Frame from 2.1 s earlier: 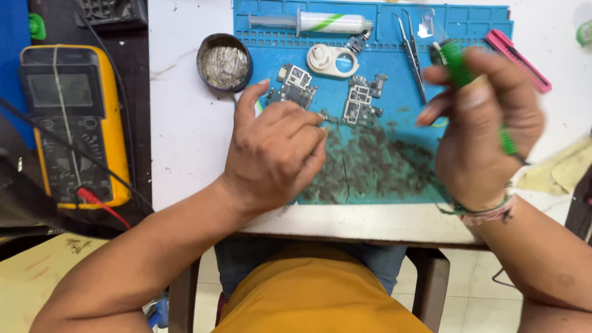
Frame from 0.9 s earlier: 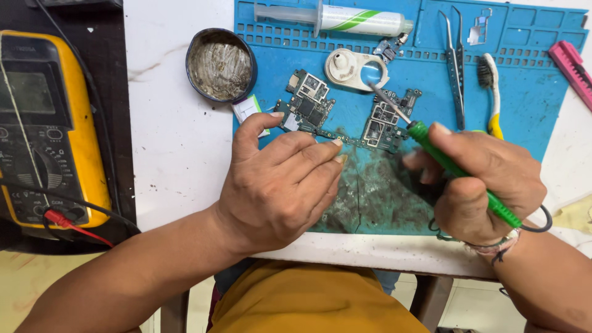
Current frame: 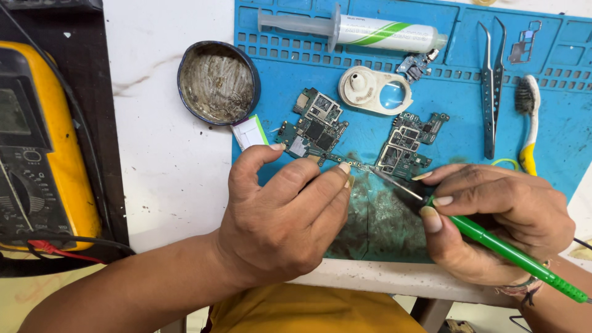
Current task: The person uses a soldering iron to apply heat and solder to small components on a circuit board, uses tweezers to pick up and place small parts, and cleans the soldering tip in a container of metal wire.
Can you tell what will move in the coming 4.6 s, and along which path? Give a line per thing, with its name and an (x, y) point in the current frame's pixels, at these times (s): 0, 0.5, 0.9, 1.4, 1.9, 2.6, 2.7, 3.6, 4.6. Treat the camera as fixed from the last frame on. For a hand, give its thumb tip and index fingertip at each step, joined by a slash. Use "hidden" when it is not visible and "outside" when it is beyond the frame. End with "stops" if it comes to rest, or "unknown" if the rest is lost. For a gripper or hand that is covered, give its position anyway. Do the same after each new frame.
green soldering iron: (470, 228) (459, 226) (456, 225) (457, 224) (456, 225) (455, 226) (453, 225) (473, 224) (461, 236)
right hand: (429, 204)/(450, 200) (416, 204)/(437, 198) (411, 207)/(430, 198) (411, 205)/(431, 197) (409, 205)/(429, 197) (410, 206)/(428, 195) (407, 205)/(428, 195) (430, 203)/(459, 192) (429, 209)/(447, 206)

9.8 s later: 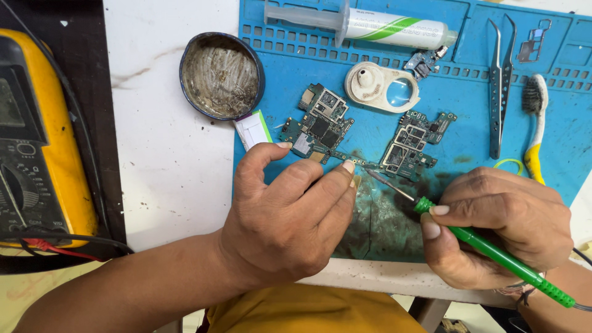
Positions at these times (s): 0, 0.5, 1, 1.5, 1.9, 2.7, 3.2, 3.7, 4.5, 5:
green soldering iron: (465, 235) (464, 233) (462, 233) (461, 234) (460, 234) (469, 233) (508, 206) (559, 167) (462, 210) (459, 210)
white folding magnifier: (381, 87) (381, 87) (381, 87) (381, 87) (381, 87) (381, 87) (381, 87) (388, 88) (369, 184) (368, 185)
left hand: (344, 197)/(346, 187) (343, 201)/(345, 188) (344, 198)/(344, 187) (344, 199)/(343, 188) (338, 198)/(343, 186) (343, 197)/(345, 188) (382, 229)/(353, 187) (383, 111)/(393, 53) (362, 201)/(367, 162) (364, 206)/(368, 167)
right hand: (429, 206)/(450, 203) (429, 204)/(450, 201) (426, 205)/(447, 203) (427, 206)/(446, 203) (426, 207)/(444, 205) (435, 207)/(456, 202) (475, 178)/(497, 169) (560, 156)/(523, 129) (426, 204)/(431, 193) (426, 208)/(426, 199)

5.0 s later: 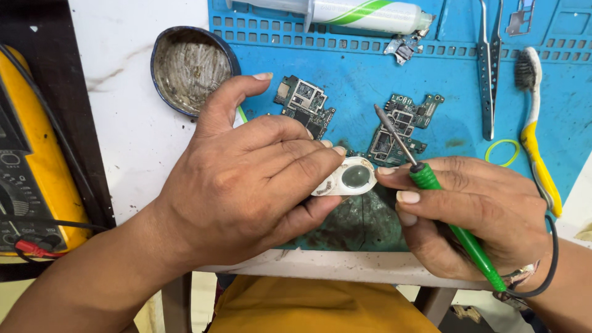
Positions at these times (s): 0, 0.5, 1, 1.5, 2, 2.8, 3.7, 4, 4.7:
green soldering iron: (439, 199) (438, 197) (449, 189) (467, 200) (495, 181) (468, 219) (452, 216) stops
left hand: (338, 198)/(339, 158) (340, 199)/(336, 156) (339, 198)/(335, 157) (339, 199)/(331, 160) (338, 199)/(332, 159) (335, 198)/(329, 158) (334, 199)/(332, 163) stops
right hand: (409, 198)/(404, 189) (405, 199)/(404, 187) (417, 197)/(417, 172) (453, 195)/(457, 150) (482, 186)/(489, 162) (459, 203)/(457, 202) (442, 198)/(448, 188) stops

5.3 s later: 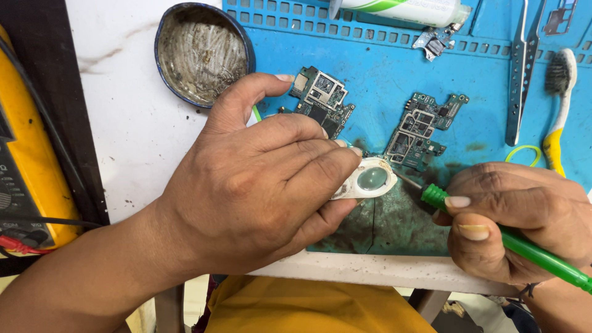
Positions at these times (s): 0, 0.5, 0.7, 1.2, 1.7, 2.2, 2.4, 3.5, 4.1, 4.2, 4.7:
green soldering iron: (479, 222) (479, 222) (479, 222) (480, 224) (482, 225) (478, 224) (482, 225) (518, 207) (515, 209) (506, 212) (481, 233)
white folding magnifier: (355, 178) (355, 178) (355, 178) (355, 178) (355, 178) (356, 179) (355, 179) (326, 95) (312, 76) stops
right hand: (470, 202)/(479, 194) (467, 201)/(477, 193) (468, 201)/(476, 193) (465, 204)/(461, 200) (469, 205)/(464, 202) (467, 203)/(467, 199) (465, 204)/(461, 207) (504, 198)/(512, 172) (492, 197)/(503, 163) (477, 197)/(494, 170) (440, 203)/(478, 196)

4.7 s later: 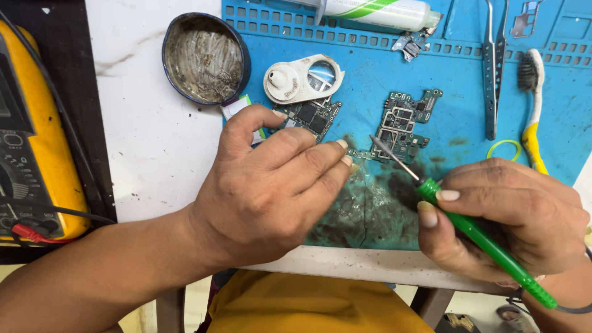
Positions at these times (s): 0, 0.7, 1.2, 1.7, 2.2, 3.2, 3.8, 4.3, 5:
green soldering iron: (462, 222) (453, 235) (448, 231) (449, 231) (450, 230) (449, 230) (462, 234) (490, 242) (513, 207)
left hand: (336, 175)/(342, 162) (337, 181)/(341, 166) (339, 181)/(339, 169) (337, 181)/(335, 169) (337, 185)/(334, 172) (337, 183)/(332, 175) (335, 181)/(331, 172) (338, 173)/(326, 174) (328, 183)/(321, 184)
right hand: (425, 198)/(456, 187) (417, 201)/(434, 204) (410, 200)/(431, 201) (409, 199)/(430, 200) (411, 198)/(433, 198) (413, 198)/(434, 197) (423, 202)/(442, 201) (458, 214)/(469, 221) (468, 176)/(485, 170)

